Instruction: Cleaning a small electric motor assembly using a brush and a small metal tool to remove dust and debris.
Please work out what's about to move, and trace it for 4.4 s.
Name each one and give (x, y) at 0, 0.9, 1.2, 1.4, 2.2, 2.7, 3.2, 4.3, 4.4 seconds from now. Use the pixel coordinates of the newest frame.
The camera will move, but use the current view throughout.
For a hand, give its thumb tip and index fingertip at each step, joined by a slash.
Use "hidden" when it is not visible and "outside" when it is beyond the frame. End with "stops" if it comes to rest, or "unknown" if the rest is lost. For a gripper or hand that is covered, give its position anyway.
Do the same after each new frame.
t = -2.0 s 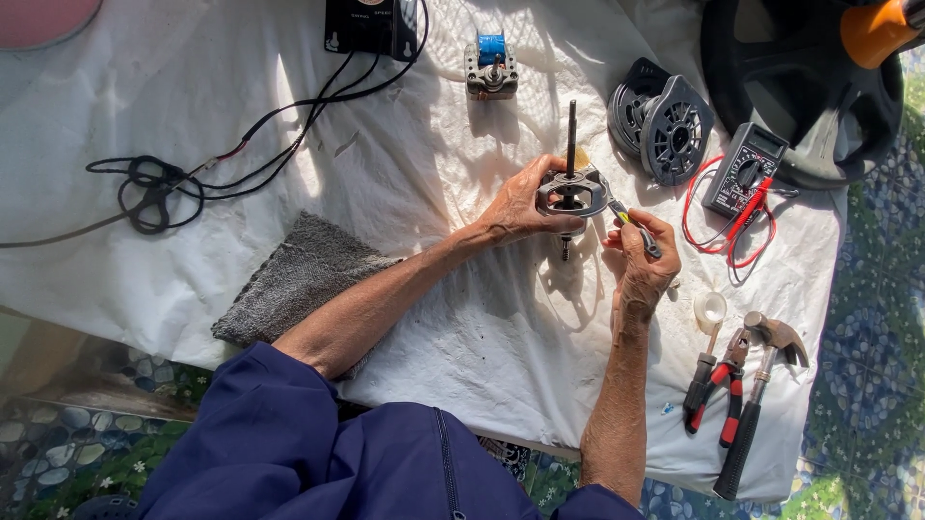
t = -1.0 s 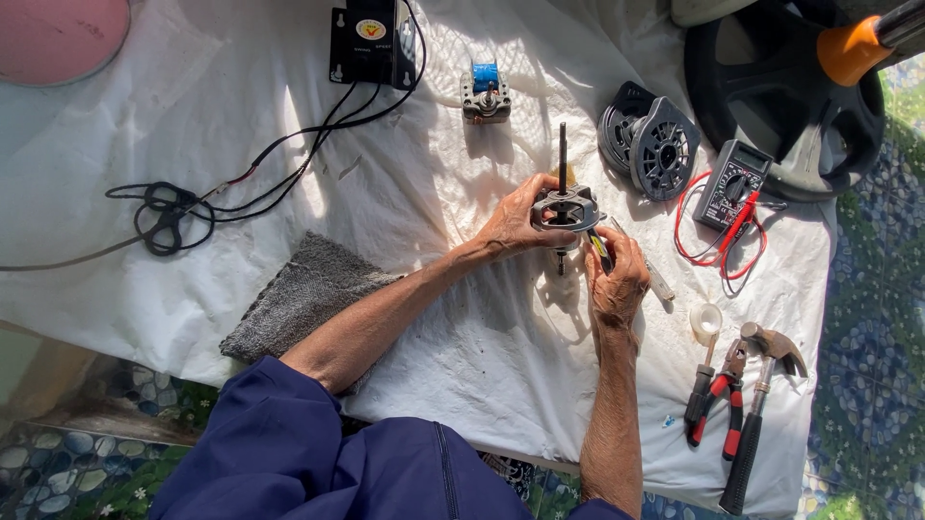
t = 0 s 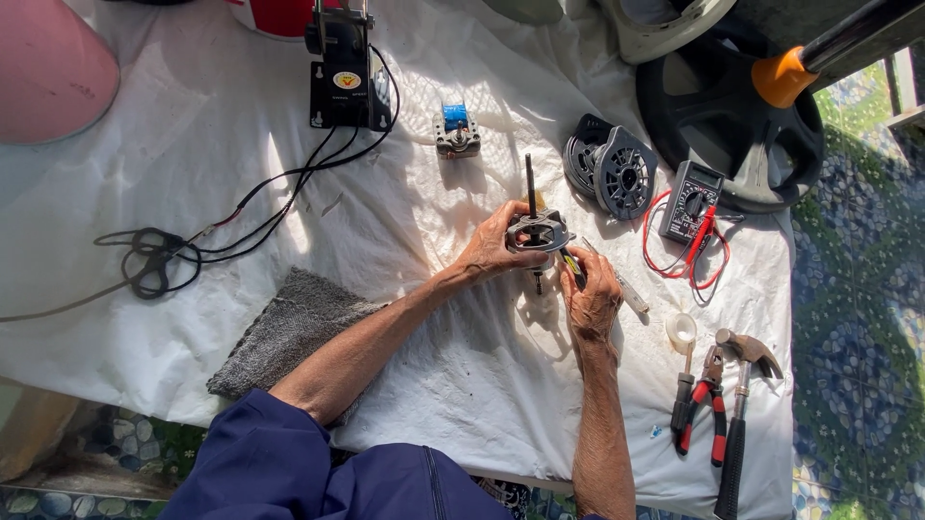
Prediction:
small paintbrush with black and yellow handle: (564, 254) (577, 256) (587, 255) (606, 256) (626, 267) stops
right hand: (557, 264)/(567, 250) (570, 263)/(587, 243) (604, 268)/(607, 252) (625, 264)/(632, 256) (677, 269)/(660, 270) (665, 270)/(650, 272) (666, 269)/(650, 270) (664, 274)/(650, 269) (673, 274)/(657, 266)

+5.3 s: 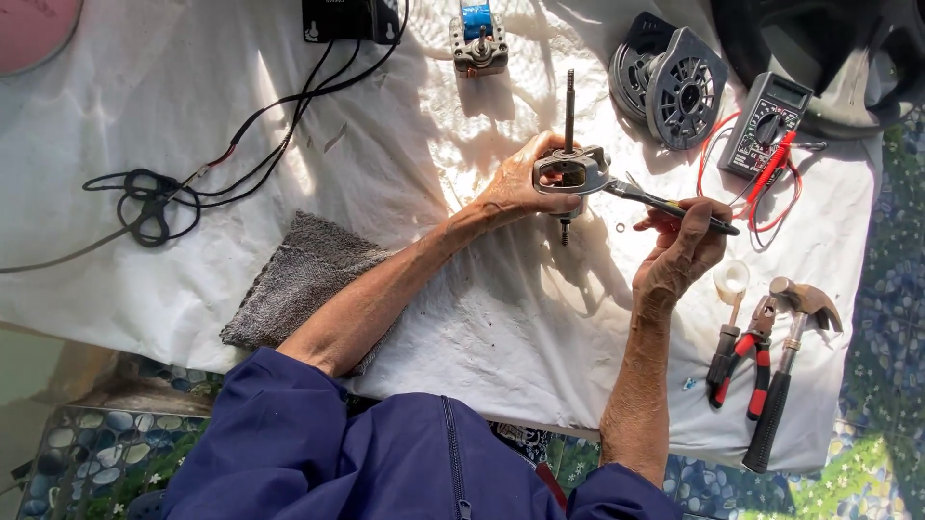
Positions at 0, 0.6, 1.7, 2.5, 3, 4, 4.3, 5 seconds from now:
small paintbrush with black and yellow handle: (662, 205) (703, 201) (615, 187) (607, 190) (607, 190) (609, 184) (645, 174) (685, 166)
right hand: (714, 206)/(690, 207) (761, 224)/(739, 221) (610, 199)/(629, 188) (598, 204)/(617, 190) (597, 204)/(618, 188) (604, 203)/(622, 188) (666, 198)/(676, 189) (723, 156)/(728, 157)

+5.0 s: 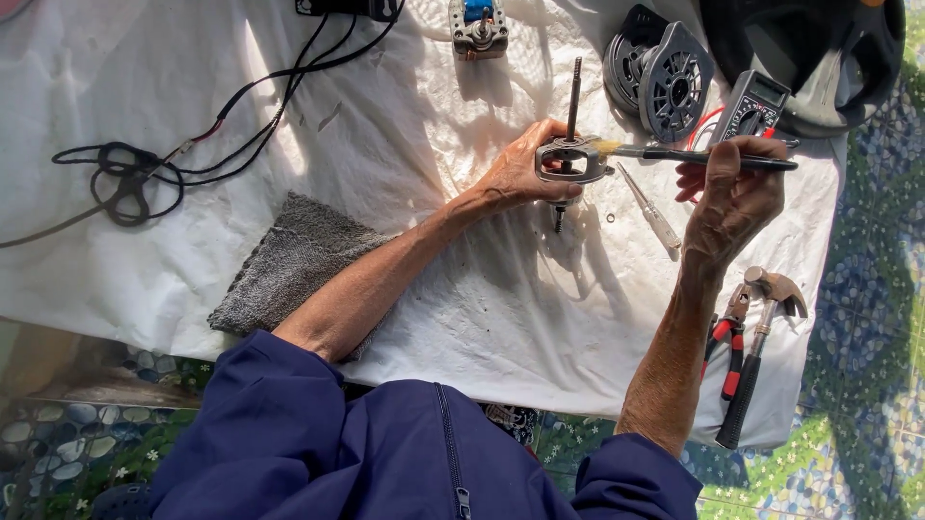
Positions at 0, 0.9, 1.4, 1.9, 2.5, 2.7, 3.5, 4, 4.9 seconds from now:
metal motor rotor with shaft and bracket: (568, 160) (566, 160) (569, 161) (568, 166) (567, 170) (568, 169) (553, 144) (548, 138) (554, 159)
small paintbrush with black and yellow handle: (687, 156) (684, 86) (703, 118) (616, 167) (614, 176) (617, 179) (630, 172) (639, 186) (622, 169)
left hand: (578, 194)/(576, 142) (572, 192)/(572, 141) (576, 195)/(578, 140) (580, 196)/(574, 138) (579, 200)/(572, 142) (579, 198)/(573, 142) (568, 155)/(560, 127) (558, 142)/(555, 119) (572, 187)/(560, 133)
right hand: (726, 146)/(727, 147) (714, 63)/(721, 70) (742, 107)/(746, 110) (642, 178)/(643, 171) (648, 184)/(638, 176) (648, 185)/(638, 176) (673, 186)/(660, 181) (702, 201)/(671, 194) (660, 191)/(647, 181)

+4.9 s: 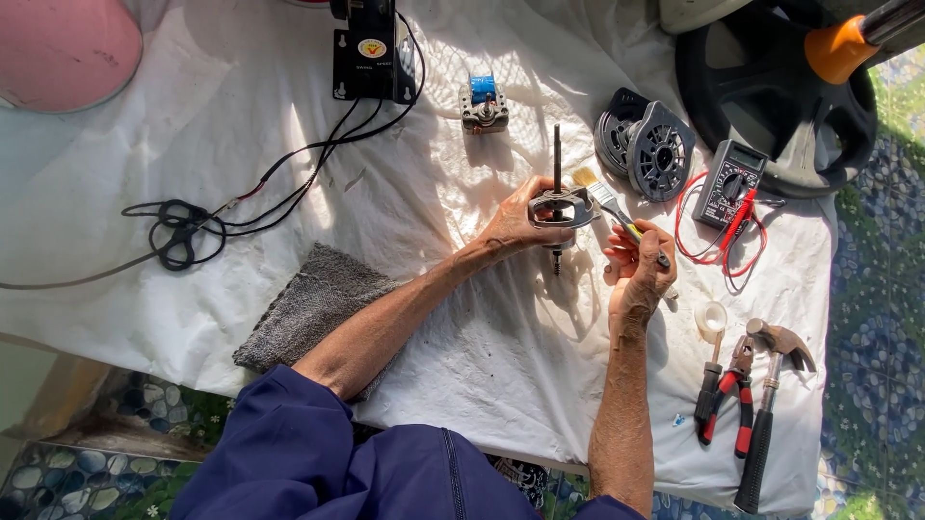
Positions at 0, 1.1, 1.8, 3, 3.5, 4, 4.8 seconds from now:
right hand: (655, 234)/(645, 227) (626, 229)/(635, 222) (649, 233)/(644, 225) (623, 234)/(624, 227) stops

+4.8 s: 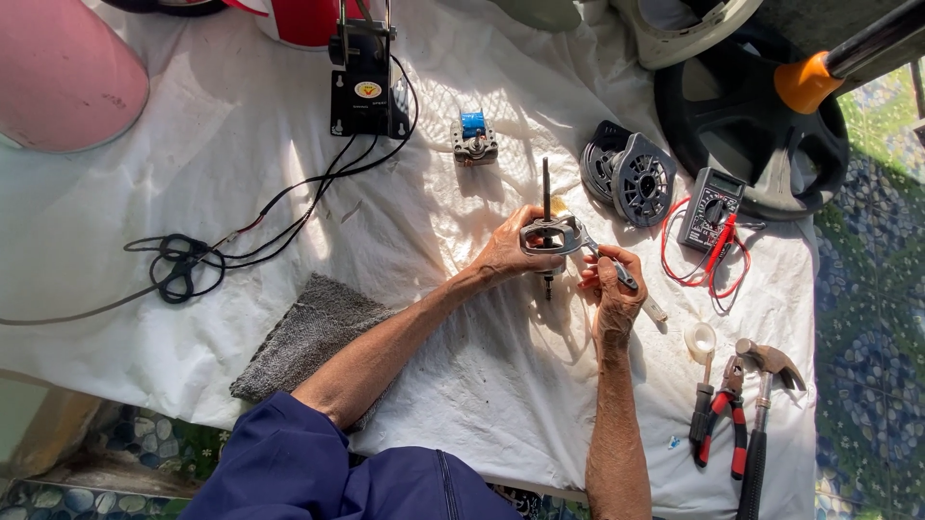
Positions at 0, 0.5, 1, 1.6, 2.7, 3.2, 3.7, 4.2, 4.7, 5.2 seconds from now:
metal motor rotor with shaft and bracket: (548, 237) (547, 237) (548, 237) (549, 237) (534, 218) (539, 218) (540, 222) (542, 224) (537, 223) (534, 217)
small paintbrush with black and yellow handle: (593, 248) (593, 249) (593, 249) (594, 248) (598, 251) (596, 253) (598, 257) (602, 258) (601, 256) (613, 245)
left hand: (565, 264)/(554, 217) (567, 264)/(555, 218) (567, 265)/(555, 220) (566, 262)/(555, 217) (530, 212)/(537, 199) (536, 217)/(543, 204) (540, 224)/(544, 211) (538, 222)/(544, 212) (535, 222)/(541, 211) (515, 207)/(530, 203)
right hand: (607, 258)/(608, 250) (605, 256)/(607, 249) (605, 256)/(608, 248) (602, 258)/(608, 250) (638, 261)/(622, 257) (636, 262)/(617, 257) (632, 263)/(614, 259) (641, 262)/(619, 260) (646, 265)/(622, 260) (651, 262)/(635, 254)

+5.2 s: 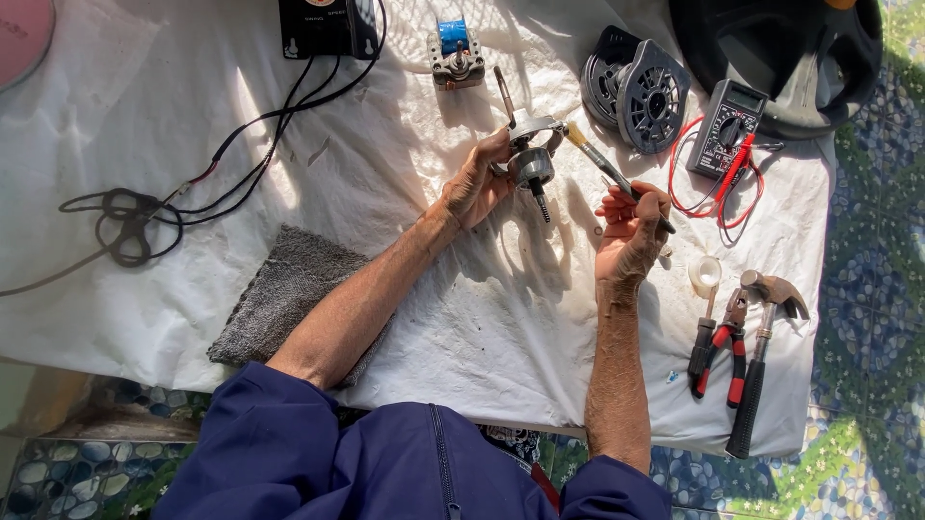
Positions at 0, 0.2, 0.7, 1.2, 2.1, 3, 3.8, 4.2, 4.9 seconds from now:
metal motor rotor with shaft and bracket: (528, 146) (528, 142) (527, 145) (528, 148) (529, 148) (522, 143) (543, 165) (536, 156) (523, 144)
small paintbrush with black and yellow handle: (616, 176) (604, 177) (587, 183) (585, 184) (581, 184) (622, 191) (611, 199) (613, 197) (611, 205)
left hand: (505, 135)/(522, 129) (504, 135)/(520, 126) (508, 142)/(521, 130) (511, 141)/(522, 126) (511, 139)/(524, 124) (530, 152)/(524, 128) (540, 162)/(555, 148) (523, 155)/(539, 142) (513, 137)/(521, 125)
right hand: (659, 194)/(640, 185) (627, 189)/(617, 179) (600, 193)/(598, 181) (597, 194)/(596, 181) (593, 195)/(590, 183) (675, 206)/(648, 197) (658, 203)/(631, 200) (669, 204)/(640, 203) (658, 201)/(634, 206)

